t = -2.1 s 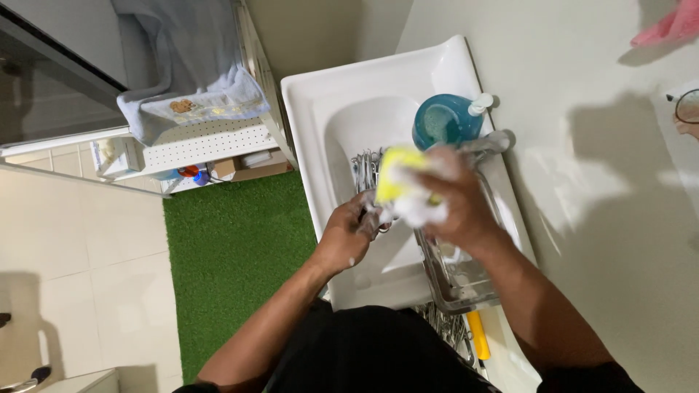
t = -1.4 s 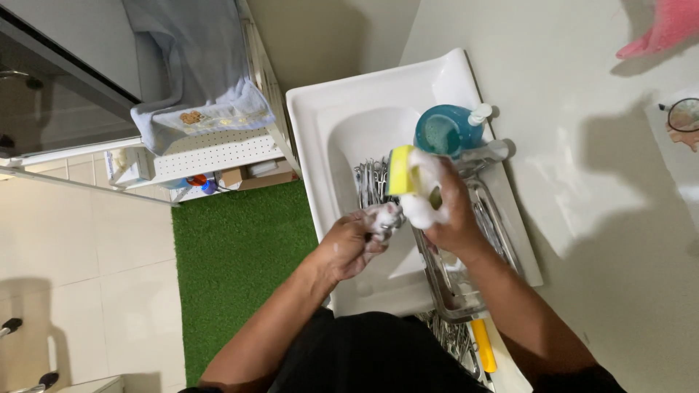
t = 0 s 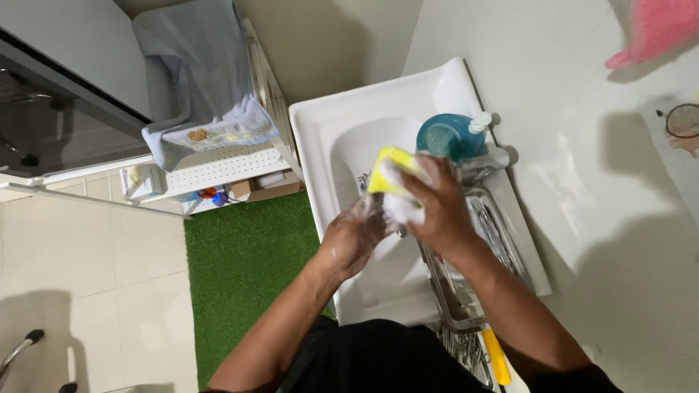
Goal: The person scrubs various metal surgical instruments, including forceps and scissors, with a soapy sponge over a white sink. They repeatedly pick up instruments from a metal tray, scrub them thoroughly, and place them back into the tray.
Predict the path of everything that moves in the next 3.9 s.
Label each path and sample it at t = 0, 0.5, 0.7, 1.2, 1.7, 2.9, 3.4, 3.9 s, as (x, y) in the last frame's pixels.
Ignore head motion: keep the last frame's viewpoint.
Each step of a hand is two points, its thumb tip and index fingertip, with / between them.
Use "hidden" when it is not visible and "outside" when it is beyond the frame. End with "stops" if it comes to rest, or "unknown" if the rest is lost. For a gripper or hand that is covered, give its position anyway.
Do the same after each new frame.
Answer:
yellow and green sponge: (393, 175) (404, 172) (416, 163) (429, 159) (450, 170) (400, 192) (389, 187) (398, 185)
steel surgical scissors: (380, 210) (371, 197) (376, 193) (375, 193) (381, 185) (376, 189) (364, 209) (370, 209)
left hand: (363, 192)/(389, 192) (382, 207)/(384, 188) (376, 201)/(379, 188) (372, 206)/(375, 195) (366, 205)/(376, 193) (368, 211)/(373, 191) (376, 219)/(383, 200) (366, 222)/(371, 195)
right hand: (392, 212)/(385, 169) (406, 207)/(394, 169) (413, 201)/(413, 156) (428, 190)/(448, 150) (447, 169)/(464, 136) (406, 217)/(414, 176) (403, 219)/(385, 187) (404, 224)/(389, 186)

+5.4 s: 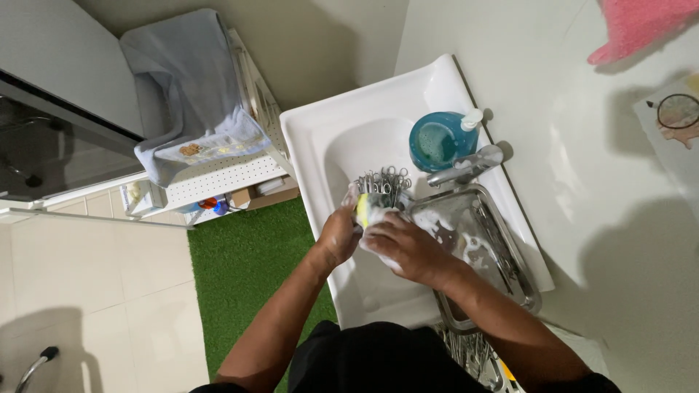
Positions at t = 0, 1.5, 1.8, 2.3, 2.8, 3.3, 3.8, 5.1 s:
yellow and green sponge: (371, 213) (359, 206) (400, 236) (386, 225) (437, 208) (406, 180) (461, 219) (512, 219)
steel surgical scissors: hidden (348, 171) (344, 190) (349, 182) (379, 200) (377, 213) (373, 213) hidden
left hand: (354, 197)/(378, 202) (332, 174)/(374, 167) (326, 169)/(353, 161) (336, 160)/(363, 143) (378, 210)/(389, 192) (368, 225)/(383, 200) (363, 214)/(364, 207) (484, 241)/(480, 241)
right hand: (377, 251)/(365, 241) (372, 236)/(364, 212) (409, 260)/(393, 234) (404, 259)/(393, 238) (442, 237)/(459, 202) (412, 205)/(411, 196) (475, 252)/(473, 211) (532, 233)/(522, 224)

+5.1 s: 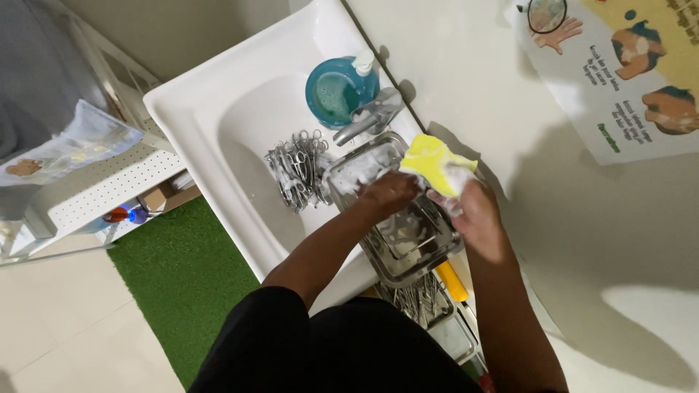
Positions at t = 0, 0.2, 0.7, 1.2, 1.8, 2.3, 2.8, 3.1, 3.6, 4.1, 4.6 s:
yellow and green sponge: (435, 164) (435, 163) (439, 160) (375, 223) (355, 145) (367, 148) (396, 179) (391, 178) (392, 174) (381, 171) (294, 162)
steel surgical forceps: (428, 199) (432, 201) (412, 198) (323, 183) (292, 198) (307, 187) (325, 158) (326, 160) (309, 179) (309, 177) hidden
left hand: (415, 192)/(413, 192) (416, 202)/(414, 201) (413, 206)/(418, 203) (306, 170)/(306, 162) (273, 197)/(274, 189) (306, 183)/(306, 176) (330, 176)/(333, 174) (333, 173)/(329, 174) (311, 178)/(316, 175) (309, 175)/(317, 163) (325, 175)/(323, 160)
right hand: (455, 174)/(445, 166) (459, 171)/(448, 165) (459, 172)/(446, 164) (395, 215)/(371, 200) (373, 143)/(357, 139) (394, 141)/(368, 132) (410, 156)/(392, 151) (418, 164)/(400, 159) (413, 170)/(397, 163) (368, 164)/(354, 157) (312, 165)/(304, 156)

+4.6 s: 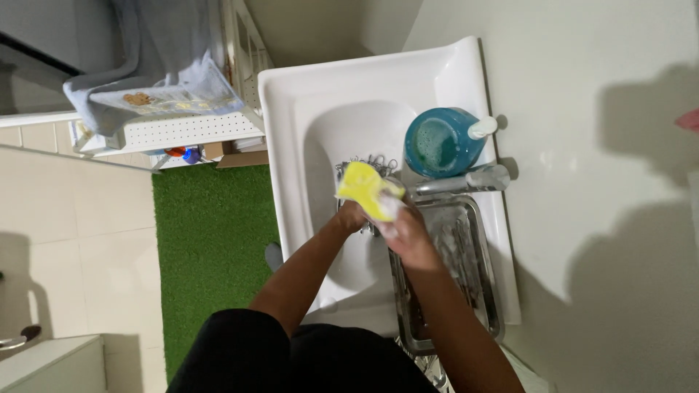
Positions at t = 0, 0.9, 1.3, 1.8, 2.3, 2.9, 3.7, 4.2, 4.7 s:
yellow and green sponge: (367, 189) (374, 169) (339, 180) (350, 190) (359, 193) (377, 181) (373, 194) (386, 185) (385, 189)
left hand: (385, 205)/(388, 191) (373, 169)/(370, 167) (337, 176)/(343, 173) (338, 193)/(349, 184) (343, 192)/(352, 181) (377, 197)/(363, 185) (366, 190)/(369, 189) (376, 160)/(380, 175) (366, 174)/(374, 178)
right hand: (384, 199)/(377, 186) (402, 177)/(393, 173) (410, 183)/(406, 189) (426, 181)/(420, 173) (422, 178)/(417, 181) (409, 186)/(403, 178) (399, 196)/(396, 179) (422, 197)/(423, 190) (381, 198)/(388, 192)

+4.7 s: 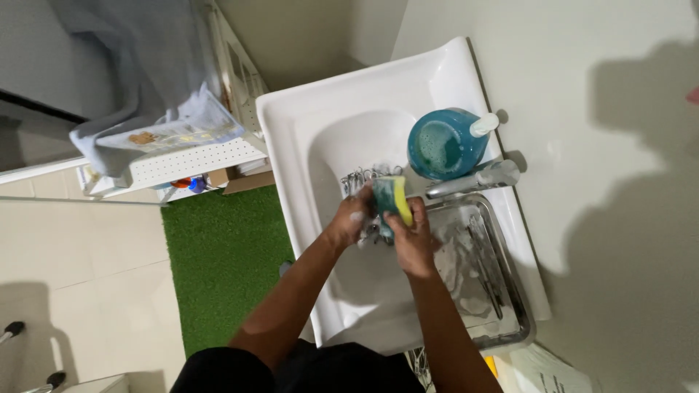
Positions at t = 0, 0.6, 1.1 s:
yellow and green sponge: (392, 203) (381, 231) (389, 223)
left hand: (371, 190)/(380, 193) (372, 231)/(375, 219) (371, 236)/(376, 228)
right hand: (389, 214)/(395, 206) (384, 244)/(378, 222) (394, 235)/(378, 225)

